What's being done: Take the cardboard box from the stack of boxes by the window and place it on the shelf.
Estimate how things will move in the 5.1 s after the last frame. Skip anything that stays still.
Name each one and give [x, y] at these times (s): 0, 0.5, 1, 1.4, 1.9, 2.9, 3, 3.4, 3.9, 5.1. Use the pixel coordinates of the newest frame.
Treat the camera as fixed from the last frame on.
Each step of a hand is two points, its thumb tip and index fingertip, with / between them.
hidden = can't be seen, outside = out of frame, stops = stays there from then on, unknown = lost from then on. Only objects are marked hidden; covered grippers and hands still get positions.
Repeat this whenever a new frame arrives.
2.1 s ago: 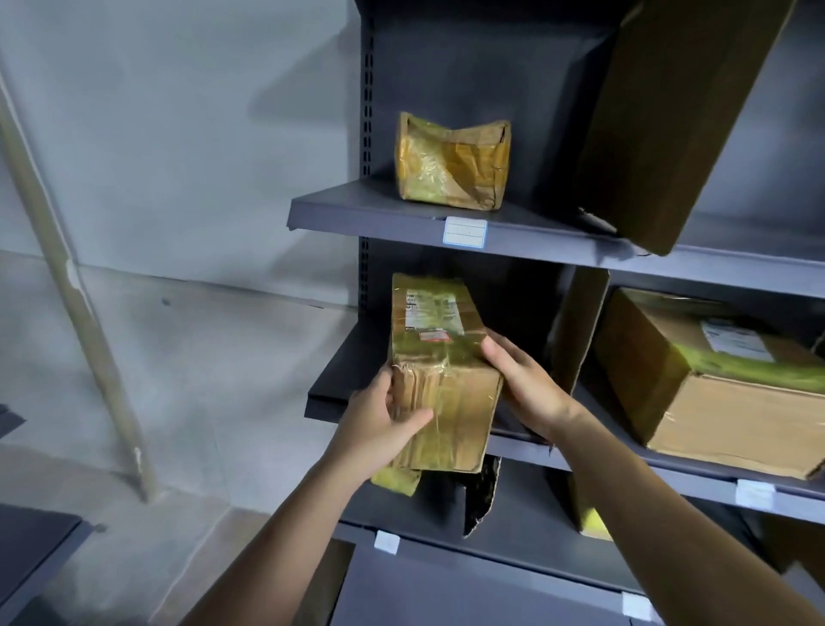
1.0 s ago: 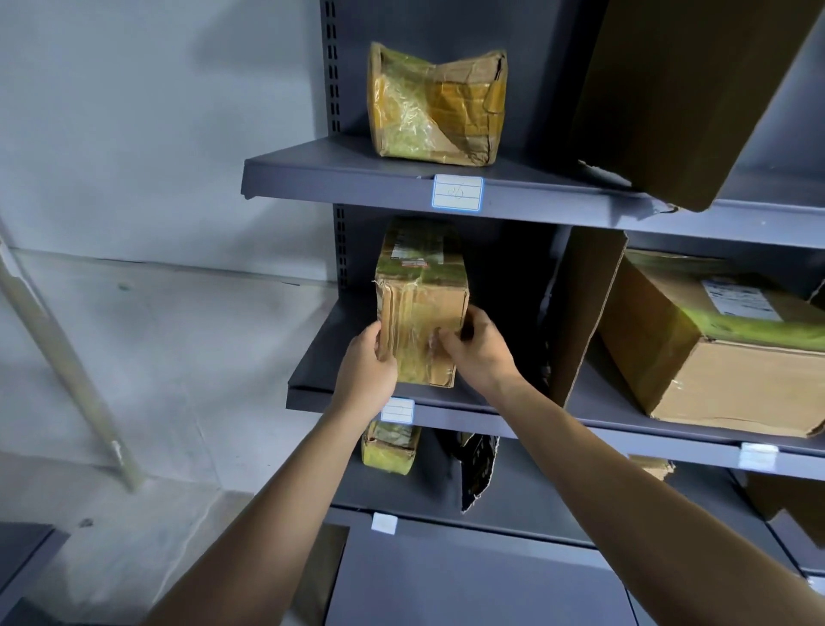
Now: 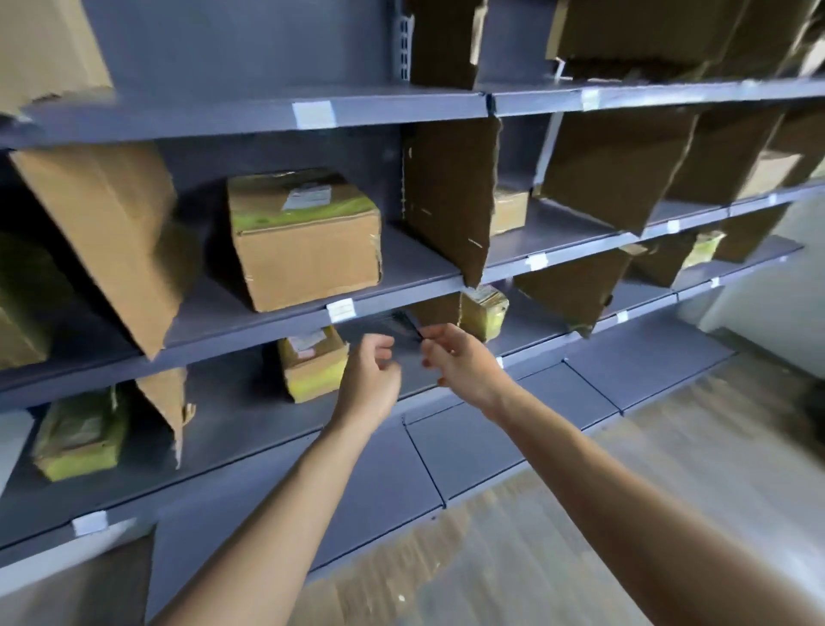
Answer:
left hand: [386, 362]/[393, 339] [692, 338]/[697, 320] outside outside outside outside outside outside outside outside
right hand: [423, 343]/[418, 336] [741, 343]/[726, 338] outside outside outside outside outside outside outside outside

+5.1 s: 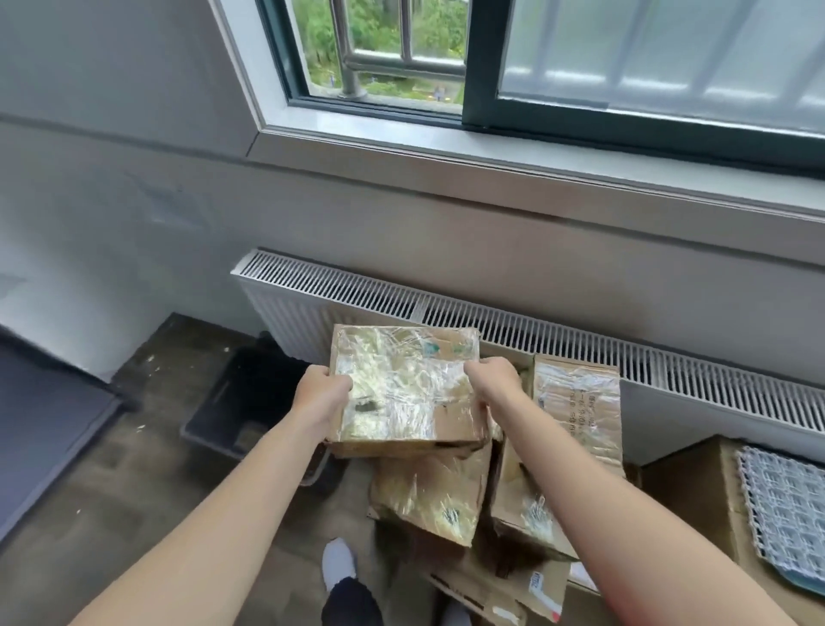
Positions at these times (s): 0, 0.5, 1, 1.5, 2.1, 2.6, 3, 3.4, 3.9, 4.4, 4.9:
large taped cardboard box: [406, 390] [353, 355] [334, 301] [334, 287] [284, 333] [129, 363] outside outside outside hidden hidden
left hand: [344, 389]/[346, 383] [238, 320]/[265, 347] [228, 322]/[229, 336] [246, 335]/[213, 333] [175, 323]/[172, 296] outside outside outside unknown
right hand: [472, 372]/[474, 381] [413, 281]/[421, 308] [378, 293]/[396, 300] [384, 266]/[392, 270] [266, 248]/[264, 240] outside/[49, 212] outside outside unknown

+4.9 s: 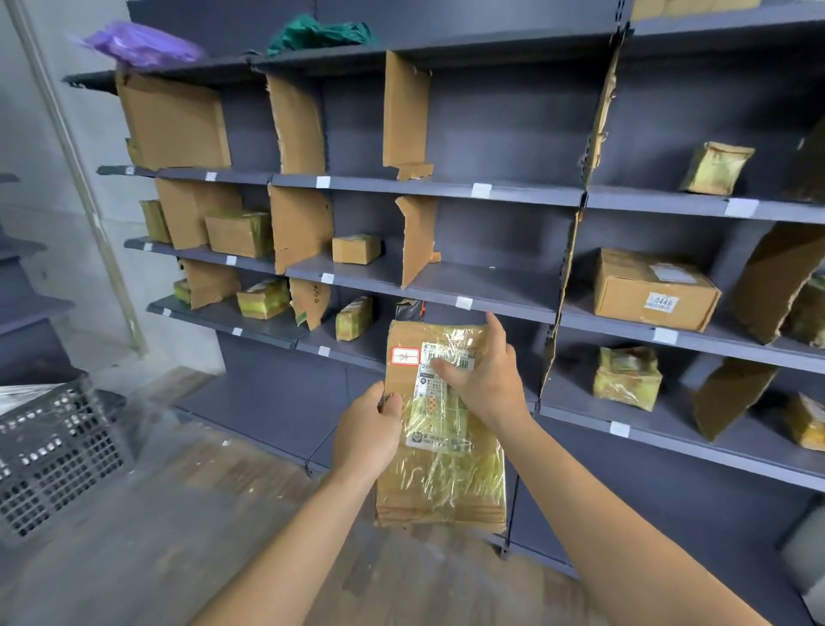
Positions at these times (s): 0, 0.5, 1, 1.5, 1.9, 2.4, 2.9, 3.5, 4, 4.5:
large taped cardboard box: [442, 425] [445, 326] [367, 279] [286, 225] [281, 168] [295, 144] [313, 143] [332, 141] [322, 137] [322, 137]
left hand: [392, 389]/[388, 376] [406, 294]/[410, 288] [340, 265]/[336, 247] [260, 212]/[254, 204] [251, 155]/[256, 146] [265, 118]/[281, 115] [305, 124]/[304, 108] [326, 137]/[324, 129] [319, 141]/[317, 122] [347, 154]/[347, 140]
right hand: [432, 356]/[490, 310] [435, 270]/[483, 235] [359, 230]/[409, 200] [309, 187]/[330, 187] [297, 140]/[312, 126] [310, 124]/[320, 108] [319, 101]/[333, 110] [342, 108]/[353, 115] [352, 126]/[358, 127] [359, 140]/[364, 140]

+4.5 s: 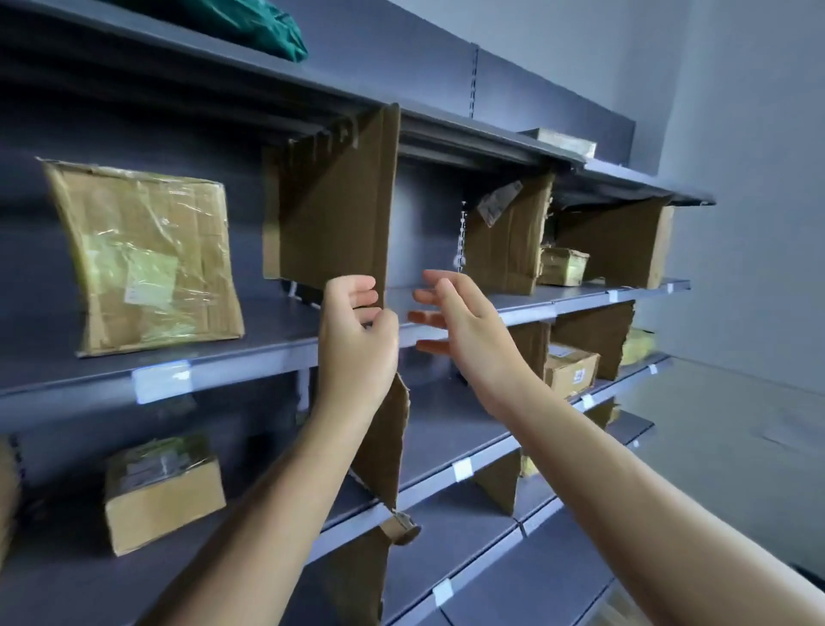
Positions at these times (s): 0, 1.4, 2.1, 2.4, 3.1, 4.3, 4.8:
left hand: [380, 309]/[374, 277] outside outside outside outside outside outside
right hand: [445, 278]/[420, 274] outside outside outside outside outside outside

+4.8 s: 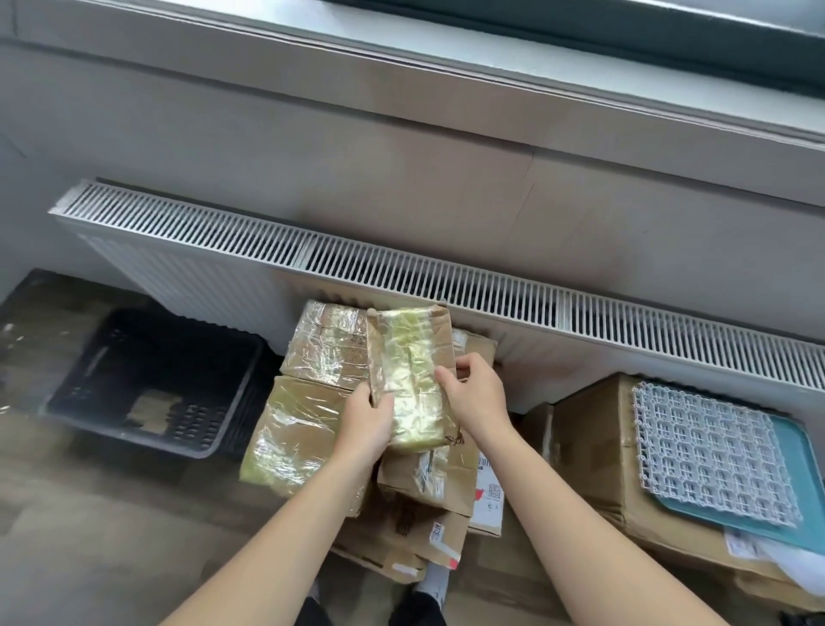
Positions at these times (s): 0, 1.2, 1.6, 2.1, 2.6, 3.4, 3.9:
small cardboard box with black print: [412, 376] [342, 369] [270, 359] [33, 367] outside hidden hidden
left hand: [389, 391]/[388, 399] [324, 395]/[306, 371] [232, 363]/[238, 346] outside unknown
right hand: [436, 365]/[448, 365] [338, 336]/[390, 288] [248, 316]/[304, 259] outside unknown

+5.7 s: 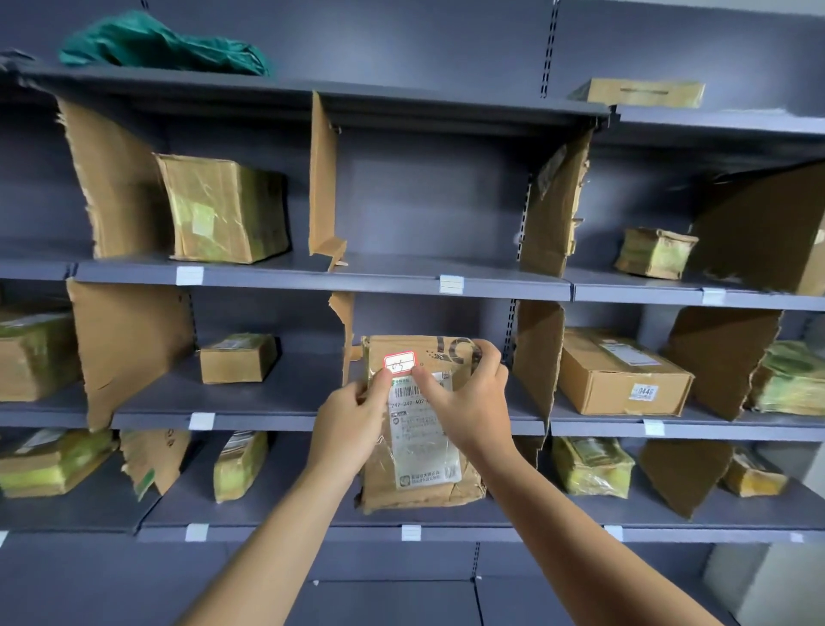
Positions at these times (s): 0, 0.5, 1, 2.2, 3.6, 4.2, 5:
small cardboard box with black print: [420, 422] [415, 401] [223, 435] outside outside outside hidden
left hand: [386, 365]/[390, 403] [383, 358]/[383, 391] [184, 416]/[183, 420] outside outside outside [31, 341]/[48, 324]
right hand: [412, 368]/[469, 337] [406, 354]/[452, 326] [207, 388]/[260, 349] outside outside/[12, 207] outside/[21, 207] [35, 358]/[33, 342]

